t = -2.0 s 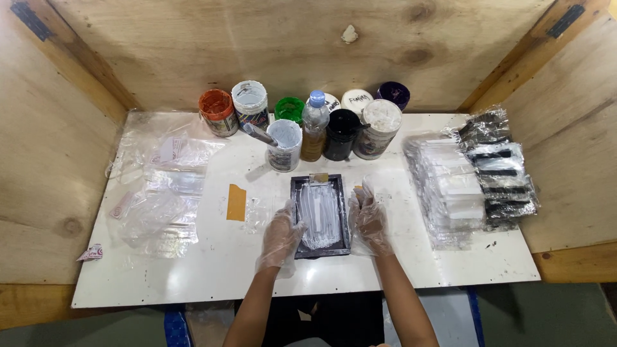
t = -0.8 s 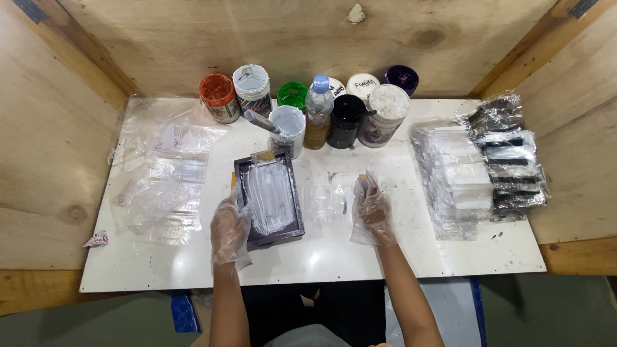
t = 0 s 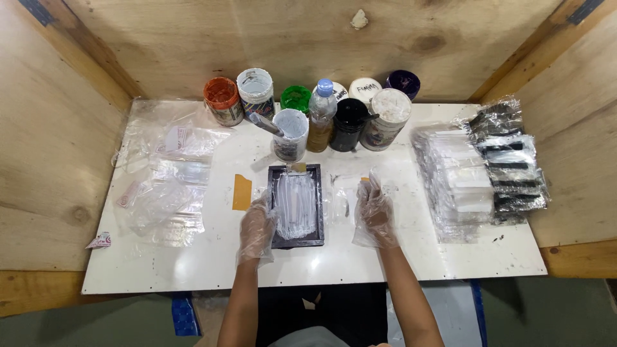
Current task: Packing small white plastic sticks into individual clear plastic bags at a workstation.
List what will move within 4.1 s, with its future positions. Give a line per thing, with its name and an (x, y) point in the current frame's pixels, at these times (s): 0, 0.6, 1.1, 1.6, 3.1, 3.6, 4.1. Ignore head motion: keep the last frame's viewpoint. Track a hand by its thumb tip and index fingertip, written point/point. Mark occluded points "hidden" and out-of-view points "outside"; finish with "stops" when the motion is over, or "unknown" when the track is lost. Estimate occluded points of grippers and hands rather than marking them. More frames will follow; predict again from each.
small yellowish squeegee: (298, 169) (298, 169) (296, 171) (299, 189) (299, 222) stops
right hand: (355, 183)/(367, 189) (353, 178)/(368, 175) (300, 165)/(308, 165) (302, 189)/(307, 189) (304, 221)/(312, 225) (313, 211)/(315, 207) (309, 219)/(315, 225)

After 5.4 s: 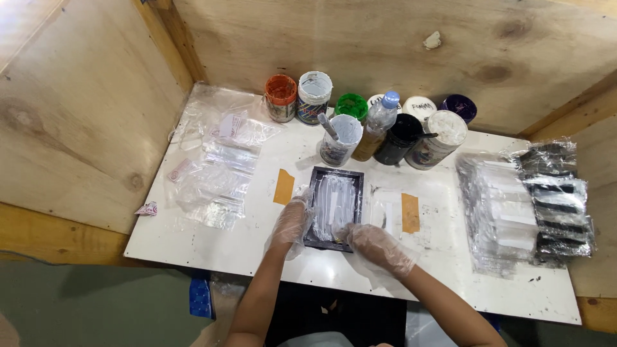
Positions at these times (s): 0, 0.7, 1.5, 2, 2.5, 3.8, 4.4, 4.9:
small yellowish squeegee: (341, 234) (329, 183) (336, 235) (339, 222) (337, 193) (330, 175) (332, 171) (334, 173)
left hand: (319, 214)/(313, 207) (317, 211)/(310, 202) (318, 211)/(313, 202) (318, 206)/(314, 198) (319, 214)/(313, 205) (312, 212)/(308, 201) (313, 212)/(308, 194) (313, 211)/(306, 196)
right hand: (348, 237)/(353, 240) (337, 183)/(335, 188) (347, 235)/(347, 237) (350, 206)/(354, 206) (339, 194)/(352, 203) (326, 177)/(328, 172) (339, 172)/(329, 168) (408, 189)/(404, 179)

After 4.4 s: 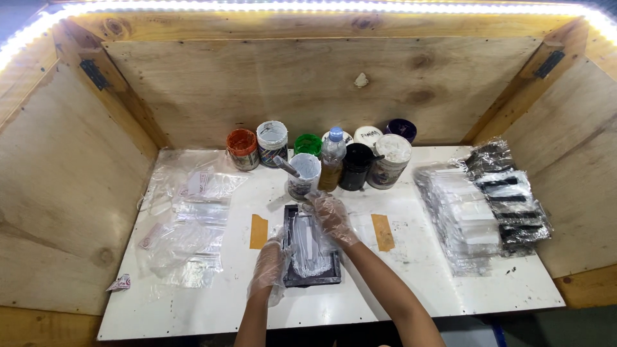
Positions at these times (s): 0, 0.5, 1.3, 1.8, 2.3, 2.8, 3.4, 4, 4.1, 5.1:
black screen-printing frame: (312, 244) (313, 244) (311, 243) (308, 241) (288, 243) (280, 243) (271, 243) (265, 241) (265, 241) (266, 246)
small yellowish squeegee: (308, 205) (310, 208) (310, 208) (304, 203) (283, 204) (272, 206) (263, 205) (258, 204) (259, 204) (261, 209)
clear plastic strip with white stripes: (354, 229) (354, 229) (354, 229) (354, 229) (354, 229) (344, 231) (344, 230) (337, 233) stops
left hand: (295, 249)/(288, 232) (295, 248)/(287, 234) (298, 246)/(282, 237) (291, 242)/(282, 242) (274, 247)/(263, 241) (264, 249)/(252, 238) (256, 247)/(242, 237) (250, 244)/(237, 235) (251, 246)/(238, 236) (252, 249)/(240, 237)
right hand: (314, 206)/(305, 204) (380, 208)/(375, 200) (372, 215)/(384, 218) (365, 223)/(379, 212) (366, 227)/(378, 215) (368, 222)/(389, 207) (372, 223)/(395, 206) (369, 227)/(385, 212) (369, 220)/(389, 207) (370, 228)/(393, 207)

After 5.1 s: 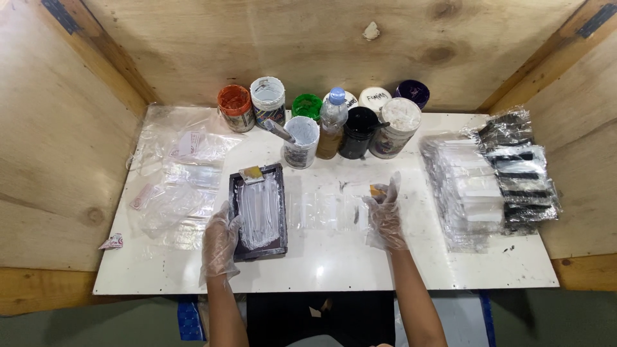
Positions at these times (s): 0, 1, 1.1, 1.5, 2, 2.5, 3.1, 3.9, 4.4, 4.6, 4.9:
black screen-printing frame: (257, 212) (297, 210) stops
small yellowish squeegee: (252, 174) (295, 173) (297, 172) (295, 171) (294, 173) (302, 184) (307, 213) (303, 189) (305, 222) (304, 234) (305, 205)
clear plastic strip with white stripes: (330, 209) (351, 205) stops
left hand: (242, 215)/(231, 202) (283, 211)/(274, 205) (285, 210)/(275, 206) (284, 209)/(274, 203) (282, 212)/(274, 199) (288, 211)/(278, 195) (289, 216)/(280, 198) (286, 215)/(277, 190) stops
right hand: (366, 198)/(393, 178) (385, 188)/(405, 167) (388, 185)/(405, 167) (384, 182)/(419, 168) (298, 179)/(296, 171) (305, 186)/(310, 184) (315, 214)/(320, 218) (316, 193)/(315, 193) (321, 221)/(320, 226) (323, 225)/(323, 225) (314, 209)/(317, 212)

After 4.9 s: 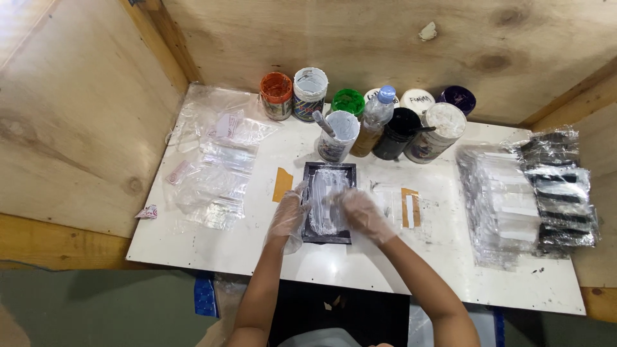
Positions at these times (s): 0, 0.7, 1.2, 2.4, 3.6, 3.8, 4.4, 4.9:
black screen-printing frame: (329, 202) (329, 203) (331, 202) (329, 203) (333, 205) (334, 206) (326, 198) (288, 198)
small yellowish squeegee: (334, 200) (326, 228) (328, 181) (336, 175) (339, 169) (339, 169) (332, 161) (290, 160)
clear plastic strip with white stripes: (390, 204) (390, 204) (390, 204) (390, 204) (390, 204) (390, 204) (388, 203) (377, 204)
left hand: (312, 207)/(306, 182) (313, 207)/(306, 183) (313, 207)/(307, 181) (312, 206)/(306, 181) (314, 205)/(308, 182) (315, 205)/(309, 186) (311, 200)/(302, 192) (275, 203)/(266, 194)
right hand: (342, 204)/(343, 208) (337, 227)/(342, 232) (337, 183)/(337, 182) (337, 178)/(340, 174) (451, 198)/(452, 180) (440, 199)/(442, 185) (412, 197)/(420, 188) (414, 197)/(431, 188)

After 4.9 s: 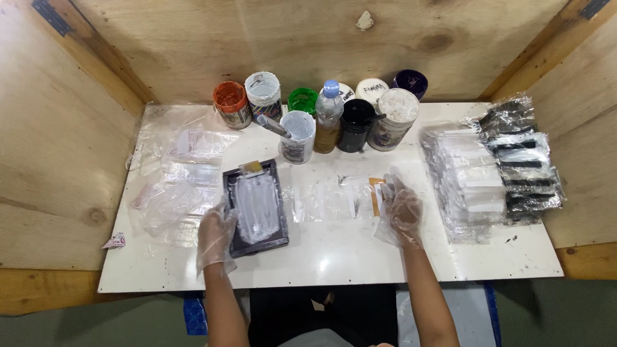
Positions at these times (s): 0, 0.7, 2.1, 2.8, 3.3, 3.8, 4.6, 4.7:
clear plastic strip with white stripes: (336, 200) (336, 201) (351, 194) (431, 167) (468, 159) (459, 164) (462, 175) (462, 175)
left hand: (241, 214)/(234, 206) (217, 220)/(214, 224) (294, 180)/(296, 186) (413, 131)/(407, 135) (472, 99)/(466, 108) (444, 123)/(442, 120) (436, 118)/(450, 110) (460, 144)/(457, 121)
right hand: (382, 186)/(398, 175) (380, 183)/(392, 172) (400, 182)/(427, 164) (489, 188)/(522, 197) (512, 191)/(533, 203) (491, 193)/(517, 203) (498, 210)/(524, 231) (487, 199)/(516, 226)

